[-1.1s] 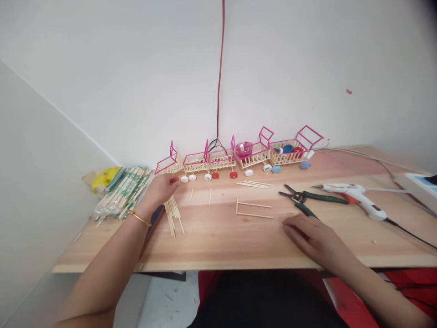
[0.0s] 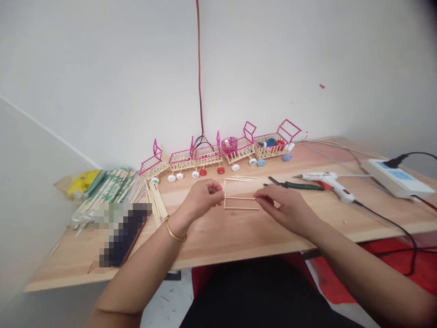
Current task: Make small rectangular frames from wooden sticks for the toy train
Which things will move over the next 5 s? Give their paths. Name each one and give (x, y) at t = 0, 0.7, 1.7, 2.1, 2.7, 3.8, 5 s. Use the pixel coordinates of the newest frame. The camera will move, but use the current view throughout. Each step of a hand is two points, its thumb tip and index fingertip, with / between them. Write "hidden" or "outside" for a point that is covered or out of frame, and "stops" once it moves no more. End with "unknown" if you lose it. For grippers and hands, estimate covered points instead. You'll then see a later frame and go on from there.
left hand: (222, 197)/(221, 197) (221, 197)/(223, 200) (224, 198)/(224, 201) (220, 198)/(223, 200) (221, 207)/(221, 208) (221, 199)/(223, 199) (222, 199)/(225, 200)
right hand: (261, 200)/(256, 201) (241, 199)/(240, 198) (240, 197)/(241, 198) (250, 193)/(249, 195) (260, 209)/(258, 207) (252, 197)/(250, 197) (251, 196)/(250, 197)

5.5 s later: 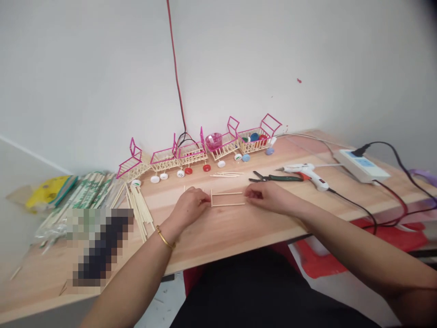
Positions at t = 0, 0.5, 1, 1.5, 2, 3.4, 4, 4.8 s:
short wooden stick: hidden (202, 195) (202, 196) (218, 185) (248, 196) (245, 197) stops
left hand: (207, 202)/(211, 204) (189, 192)/(192, 193) (199, 196)/(198, 200) (216, 191)/(215, 196) (235, 192)/(236, 194) (240, 202)/(241, 204) (240, 203)/(241, 205) (214, 178)/(216, 178)
right hand: (250, 200)/(247, 200) (250, 195)/(249, 196) (249, 189)/(248, 191) (229, 187)/(228, 184) (244, 193)/(247, 189) (247, 205)/(242, 192) stops

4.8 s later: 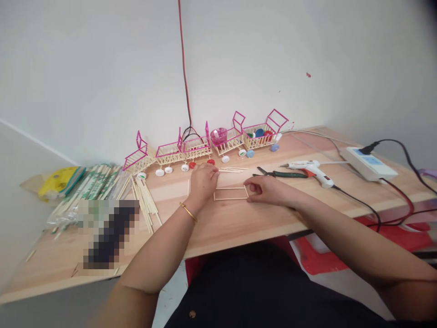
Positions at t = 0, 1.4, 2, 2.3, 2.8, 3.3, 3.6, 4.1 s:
short wooden stick: (246, 191) (246, 191) (238, 180) (198, 161) (169, 170) (185, 173) (194, 175) hidden
short wooden stick: (189, 186) (189, 186) (189, 186) (189, 186) (192, 182) (194, 178) (195, 173) (195, 180)
left hand: (218, 172)/(219, 172) (218, 173)/(219, 172) (241, 179)/(241, 181) (204, 154)/(203, 159) (170, 163)/(171, 168) (190, 174)/(193, 178) (196, 178)/(199, 178) (195, 187)/(198, 189)
right hand: (249, 199)/(245, 187) (250, 198)/(243, 184) (243, 189)/(234, 164) (245, 181)/(238, 165) (184, 191)/(192, 189) (200, 176)/(197, 177) (193, 175)/(193, 175) (196, 183)/(196, 184)

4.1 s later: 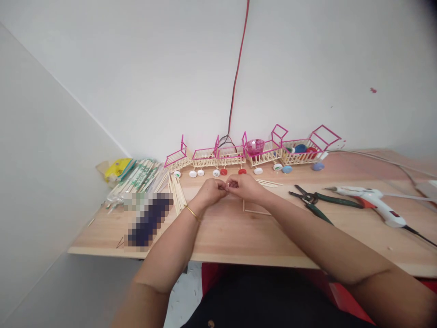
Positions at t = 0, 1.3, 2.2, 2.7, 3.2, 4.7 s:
green-handled cutting pliers: (313, 198) (313, 198) (313, 198) (315, 198) (307, 193) (256, 184)
short wooden stick: hidden (234, 184) (239, 184) (242, 183) (244, 185) hidden
short wooden stick: (227, 186) (233, 179) (246, 182) (246, 178) (245, 180) (243, 189)
left hand: (226, 192)/(228, 195) (239, 185)/(233, 188) (247, 191)/(249, 190) (249, 186)/(247, 185) (249, 186)/(247, 187) (246, 187)/(250, 193)
right hand: (228, 189)/(227, 189) (236, 192)/(235, 179) (242, 185)/(246, 189) (306, 213)/(310, 187) (318, 212)/(310, 191) (269, 198)/(253, 180)

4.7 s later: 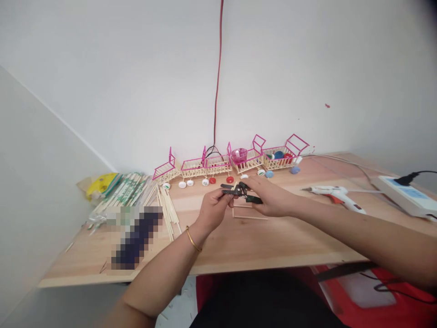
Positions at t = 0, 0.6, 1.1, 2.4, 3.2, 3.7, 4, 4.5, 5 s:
green-handled cutting pliers: (242, 190) (232, 182) hidden hidden (302, 198) stops
short wooden stick: (229, 196) (223, 190) (218, 187) (213, 187) (266, 211) (266, 211) (268, 209) (269, 211) (271, 212)
left hand: (232, 193)/(237, 199) (221, 187)/(225, 189) (221, 184)/(222, 186) (212, 180)/(211, 182) (225, 199)/(224, 202) (246, 211)/(246, 212) (243, 208)/(244, 207) (230, 204)/(231, 207) (231, 204)/(232, 207)
right hand: (254, 202)/(239, 187) (238, 189)/(232, 181) unknown

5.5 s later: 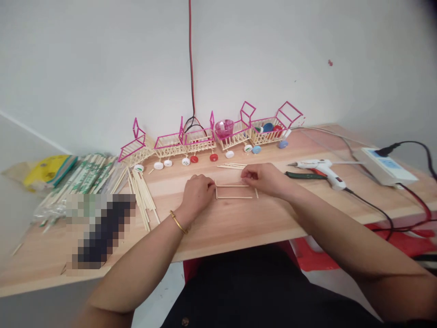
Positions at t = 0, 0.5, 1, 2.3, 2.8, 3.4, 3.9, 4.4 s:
short wooden stick: hidden hidden hidden hidden (203, 193) (207, 180) (210, 169) (199, 173)
short wooden stick: (257, 193) (252, 190) (251, 190) (242, 192) (206, 185) (210, 174) (213, 164) (207, 172)
left hand: (213, 185)/(214, 188) (234, 197)/(230, 199) (233, 195)/(230, 196) (244, 201)/(251, 190) unknown
right hand: (246, 182)/(245, 183) (256, 191)/(256, 189) (255, 190)/(256, 189) (241, 197)/(249, 189) (212, 184)/(209, 185) (206, 183)/(207, 185) (212, 172)/(211, 171) (208, 175)/(208, 176)

